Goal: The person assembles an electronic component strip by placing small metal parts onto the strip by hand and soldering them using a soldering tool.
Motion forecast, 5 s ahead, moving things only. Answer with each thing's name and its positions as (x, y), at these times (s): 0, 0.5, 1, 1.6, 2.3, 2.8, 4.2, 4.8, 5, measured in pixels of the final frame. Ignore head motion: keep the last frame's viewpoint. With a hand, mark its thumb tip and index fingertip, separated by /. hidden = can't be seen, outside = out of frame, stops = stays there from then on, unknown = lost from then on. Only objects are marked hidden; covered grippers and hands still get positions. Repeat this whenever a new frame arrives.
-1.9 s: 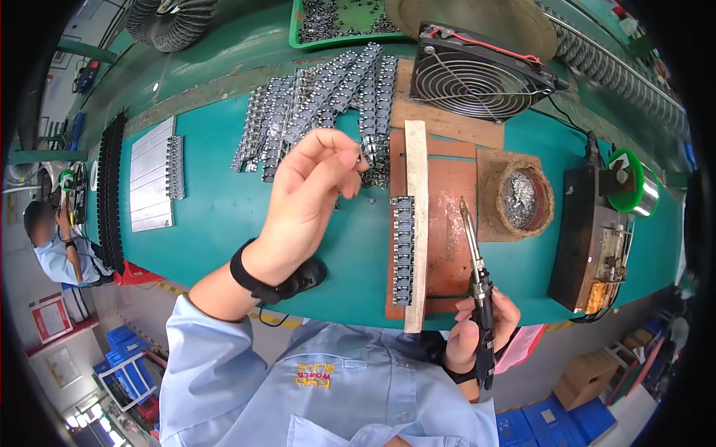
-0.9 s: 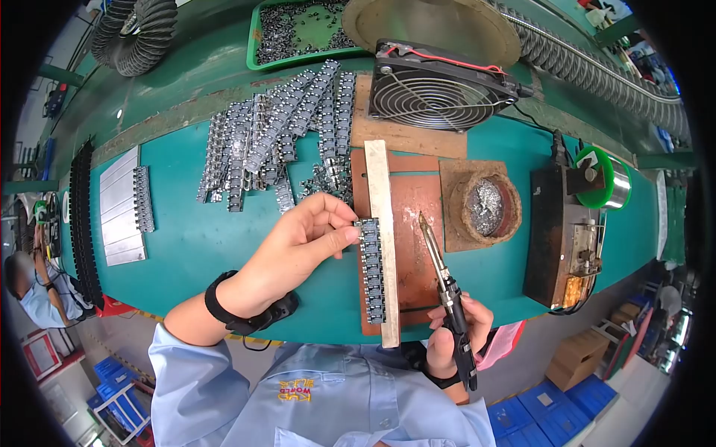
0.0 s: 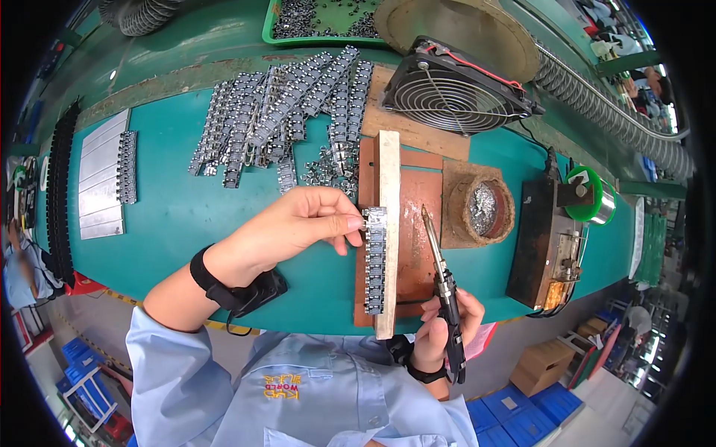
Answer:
black-handled soldering iron: (445, 288) (445, 289) (443, 291) (413, 299) (418, 303) (413, 304) (449, 304) stops
small metal part: hidden hidden hidden hidden hidden hidden (343, 217) (375, 235) (366, 230)
left hand: (359, 220)/(360, 230) (363, 223)/(360, 232) (362, 222)/(362, 233) (362, 222)/(361, 234) (361, 221)/(360, 234) (362, 221)/(361, 234) (331, 222)/(335, 210) (365, 238)/(359, 239) (356, 234)/(354, 230)
right hand: (439, 323)/(462, 287) (430, 325)/(459, 291) (431, 330)/(460, 291) (401, 335)/(426, 295) (407, 346)/(431, 299) (405, 341)/(430, 300) (425, 332)/(461, 317) stops

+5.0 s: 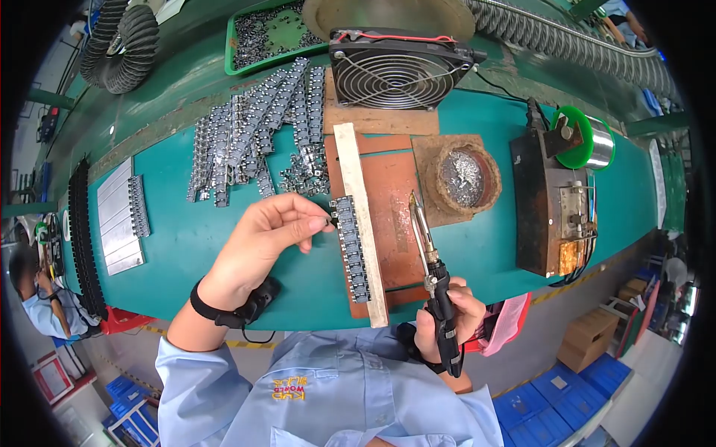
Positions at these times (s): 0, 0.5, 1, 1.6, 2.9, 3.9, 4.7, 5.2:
black-handled soldering iron: (437, 279) (435, 276) (435, 276) (435, 276) (402, 296) (396, 297) (401, 301) (442, 272)
left hand: (322, 224)/(320, 222) (329, 223)/(328, 212) (330, 225)/(329, 214) (331, 224)/(334, 231) stops
right hand: (414, 317)/(453, 292) (412, 313)/(451, 288) (412, 312)/(450, 289) (414, 317)/(450, 287) (391, 333)/(419, 303) (388, 334)/(412, 304) (386, 335)/(410, 307) (425, 308)/(459, 281)

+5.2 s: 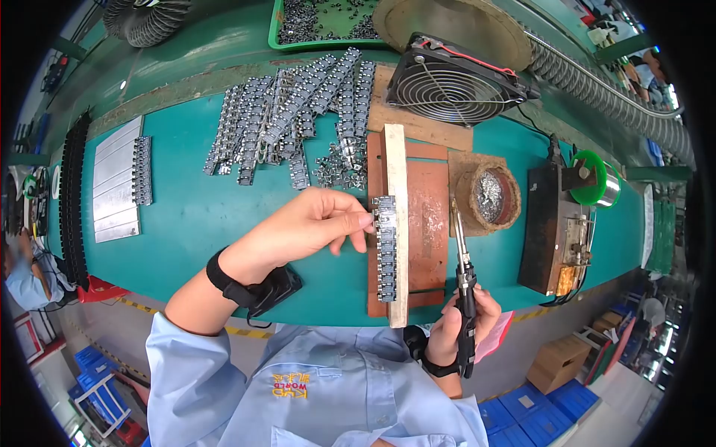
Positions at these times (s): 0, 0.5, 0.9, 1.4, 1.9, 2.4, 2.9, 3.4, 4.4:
small metal part: hidden hidden hidden (340, 186) (358, 213) (378, 232) stops
left hand: (370, 223)/(369, 236) (324, 207)/(325, 199) (328, 204)/(329, 198) (328, 191)/(330, 182) (349, 214)/(351, 208) (372, 232)/(364, 222) (373, 233)/(364, 222) (377, 236)/(368, 226) (374, 235)/(370, 242)

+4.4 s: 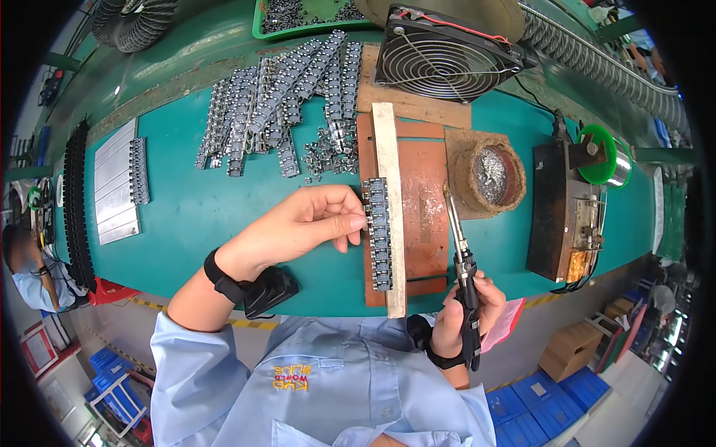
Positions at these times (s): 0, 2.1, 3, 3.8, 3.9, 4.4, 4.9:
black-handled soldering iron: (465, 269) (445, 286) (460, 268) stops
small metal part: hidden hidden (306, 165) (358, 213) (364, 222) (367, 231) (371, 232)
left hand: (363, 220)/(361, 228) (361, 221)/(361, 229) (307, 176)/(305, 175) (348, 215)/(345, 207) (354, 222)/(352, 216) (358, 229)/(360, 224) (364, 232)/(365, 215)
right hand: (449, 308)/(477, 278) (430, 325)/(461, 293) (450, 297)/(478, 268) stops

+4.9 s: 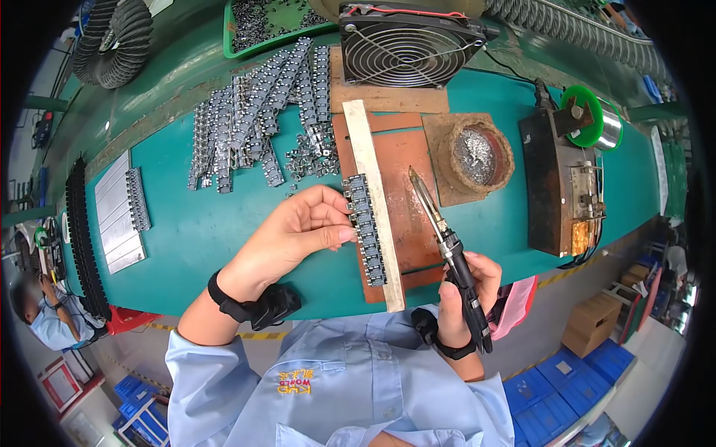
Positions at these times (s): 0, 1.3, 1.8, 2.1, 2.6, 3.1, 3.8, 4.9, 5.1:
black-handled soldering iron: (451, 250) (453, 280) (419, 295) (418, 292) (422, 298) (420, 299) (470, 253) (464, 254) (463, 254)
left hand: (349, 230)/(348, 213) (351, 229)/(349, 242) unknown
right hand: (442, 286)/(469, 251) (441, 315)/(467, 281) (418, 330)/(443, 299) (416, 327)/(439, 298) (417, 330)/(441, 302) (416, 335)/(439, 304) (457, 276)/(485, 251) (448, 283)/(478, 260) (447, 284)/(477, 259)

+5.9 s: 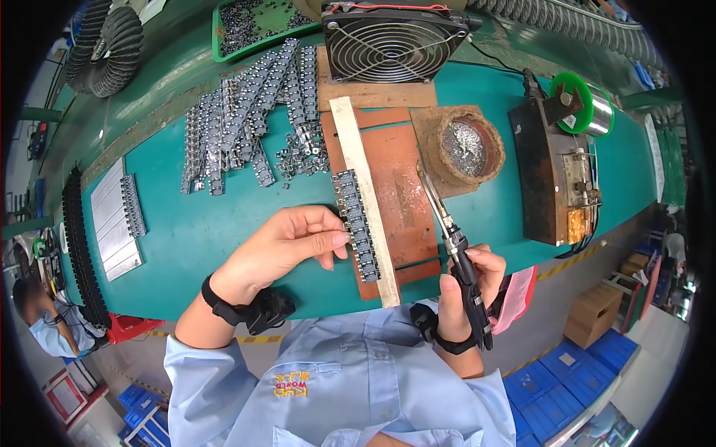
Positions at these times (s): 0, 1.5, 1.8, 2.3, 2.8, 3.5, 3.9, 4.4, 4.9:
black-handled soldering iron: hidden hidden (457, 249) (423, 300) (410, 299) (415, 302) (411, 306) (459, 235) (456, 239)

